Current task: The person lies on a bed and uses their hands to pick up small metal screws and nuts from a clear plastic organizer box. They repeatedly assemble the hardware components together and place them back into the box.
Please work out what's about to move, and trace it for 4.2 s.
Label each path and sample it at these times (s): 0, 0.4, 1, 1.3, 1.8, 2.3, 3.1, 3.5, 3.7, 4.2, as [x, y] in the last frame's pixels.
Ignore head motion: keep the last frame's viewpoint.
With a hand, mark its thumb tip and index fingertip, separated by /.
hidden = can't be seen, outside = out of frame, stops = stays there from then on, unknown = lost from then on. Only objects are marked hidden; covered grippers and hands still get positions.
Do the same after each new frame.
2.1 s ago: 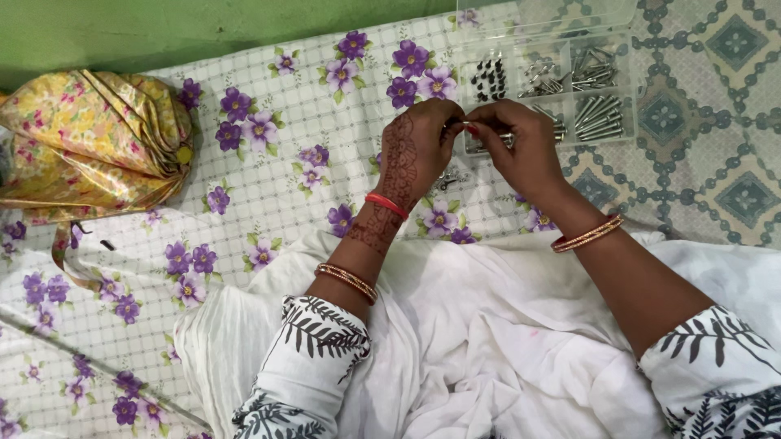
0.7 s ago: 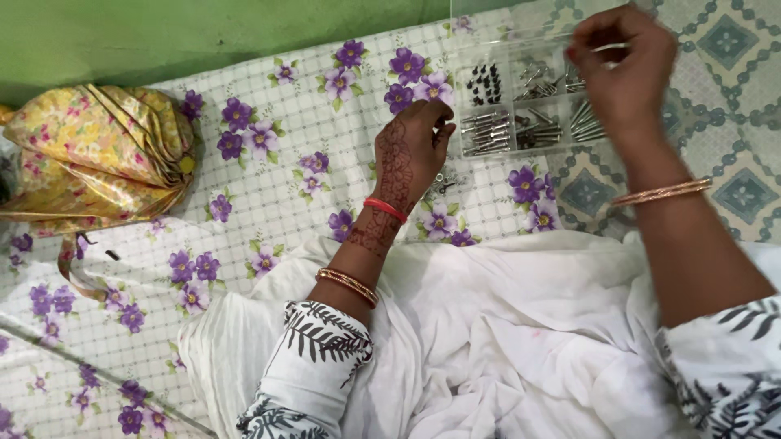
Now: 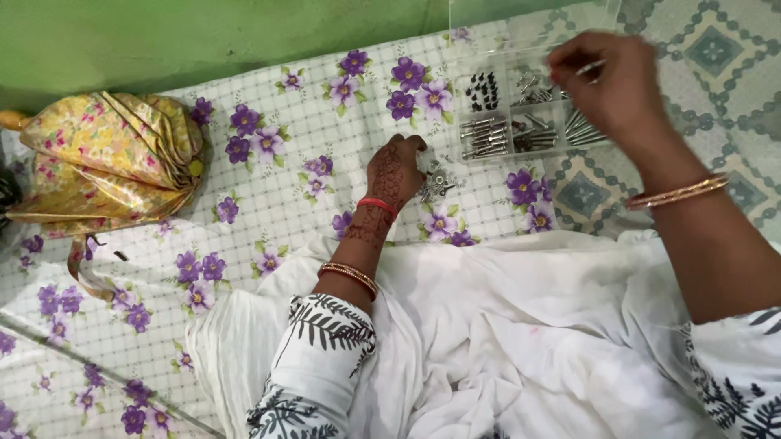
long thin silver screw: hidden hidden hidden hidden [439, 148] [428, 138] stops
small metal nut: hidden hidden hidden [441, 189] [470, 116] stops
left hand: [419, 177]/[419, 148] [431, 221]/[415, 147] [417, 163]/[416, 165] [427, 152]/[429, 153] [464, 140]/[465, 125] [458, 124]/[458, 110] stops
right hand: [554, 75]/[550, 63] [472, 227]/[465, 221] [456, 199]/[446, 191] [455, 200]/[446, 187] [482, 117]/[479, 108] [473, 123]/[472, 105] [478, 122]/[474, 115] stops

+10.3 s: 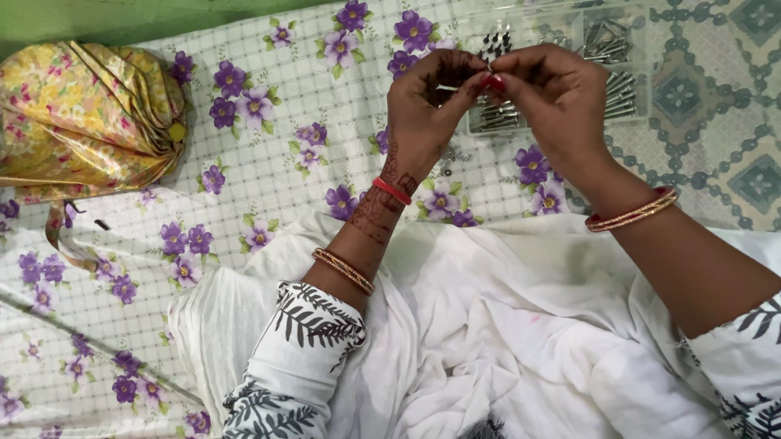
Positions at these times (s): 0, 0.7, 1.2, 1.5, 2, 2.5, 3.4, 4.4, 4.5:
long thin silver screw: [448, 88] [411, 65] [420, 86] hidden hidden hidden hidden [454, 68] [455, 65]
small black screw: [491, 69] outside [495, 8] hidden hidden hidden hidden hidden hidden
small metal nut: [492, 69] outside [495, 8] hidden hidden hidden hidden hidden hidden
small silver nut: hidden hidden hidden hidden hidden [477, 110] [495, 54] stops
left hand: [482, 78]/[479, 63] [438, 53]/[431, 39] [432, 91]/[425, 79] [424, 96]/[431, 86] [432, 124]/[454, 98] [439, 127]/[451, 118] [488, 55]/[487, 47] stops
right hand: [501, 78]/[498, 66] outside [497, 10]/[498, 7] [496, 3]/outside [489, 110]/[486, 101] [486, 115]/[482, 108] [502, 56]/[500, 53] [507, 62]/[503, 53] [507, 62]/[500, 51]

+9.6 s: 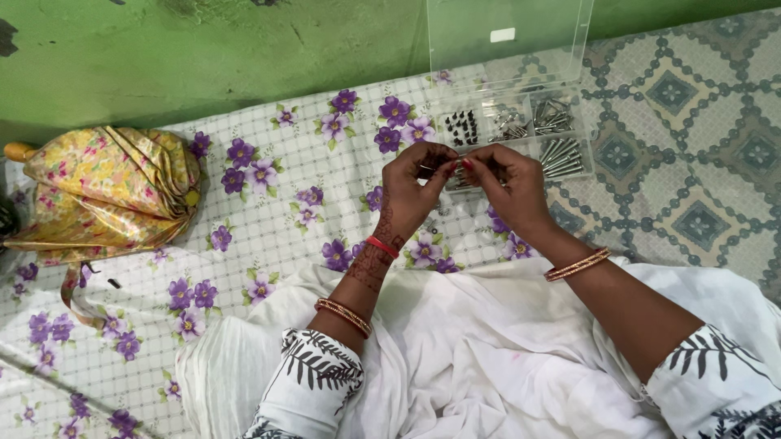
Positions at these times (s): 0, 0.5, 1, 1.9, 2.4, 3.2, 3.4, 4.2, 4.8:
long thin silver screw: [426, 167] [427, 167] [426, 168] [416, 173] [415, 175] [415, 176] [414, 176] [415, 181] [426, 188]
short silver screw: [460, 159] [459, 160] [457, 160] [503, 127] [502, 132] hidden hidden hidden hidden
small silver nut: [463, 159] [461, 160] [460, 160] [503, 127] [502, 132] hidden hidden hidden hidden
left hand: [454, 163]/[451, 154] [453, 165]/[448, 156] [453, 164]/[450, 150] [442, 162]/[439, 154] [443, 165]/[440, 157] [441, 165]/[439, 158] [441, 167]/[438, 160] [437, 175]/[434, 168] [444, 190]/[443, 177]
right hand: [469, 163]/[466, 160] [468, 164]/[466, 159] [469, 164]/[465, 158] [510, 129]/[508, 122] [505, 134]/[504, 127] [510, 158]/[500, 146] [500, 159]/[499, 144] [498, 148]/[503, 141] [502, 128]/[507, 125]

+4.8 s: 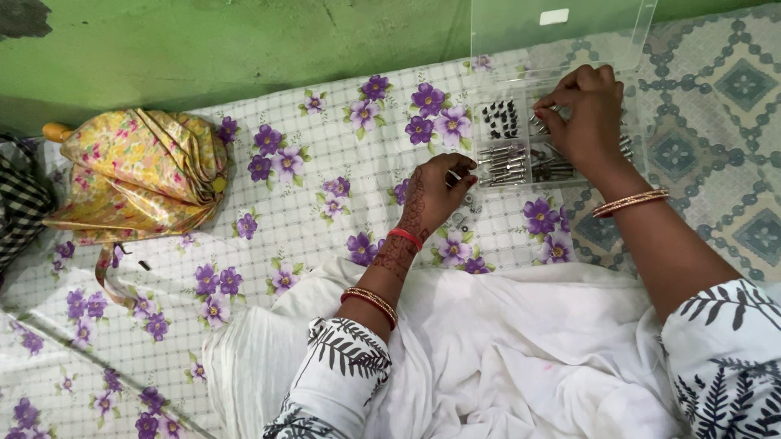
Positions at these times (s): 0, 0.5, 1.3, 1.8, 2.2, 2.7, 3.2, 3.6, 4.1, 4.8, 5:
long thin silver screw: [454, 176] [453, 176] hidden hidden hidden [457, 146] [458, 149] [459, 149] [460, 152] hidden hidden
medium silver screw: hidden hidden [573, 113] [538, 114] [561, 118] [490, 137] [497, 141] [495, 141] [491, 144] [623, 104] [615, 107]
small silver nut: hidden hidden hidden hidden [442, 166] [484, 137] [492, 140] [493, 141] [490, 144] [623, 104] [615, 107]
left hand: [473, 179]/[472, 165] [471, 180]/[471, 167] [451, 170]/[447, 170] [450, 206]/[445, 194] [439, 172]/[443, 163] [480, 139]/[483, 127] [487, 143]/[484, 133] [489, 146]/[484, 138] [482, 152]/[485, 139] [498, 190]/[493, 170] [498, 194]/[488, 178]
right hand: [538, 114]/[543, 112] [538, 112]/[545, 107] [574, 113]/[576, 105] [542, 120]/[539, 108] [568, 124]/[563, 113] [508, 142]/[496, 141] [510, 140]/[502, 141] [507, 145]/[499, 140] [503, 149]/[495, 141] [631, 100]/[637, 97] [622, 108]/[623, 103]

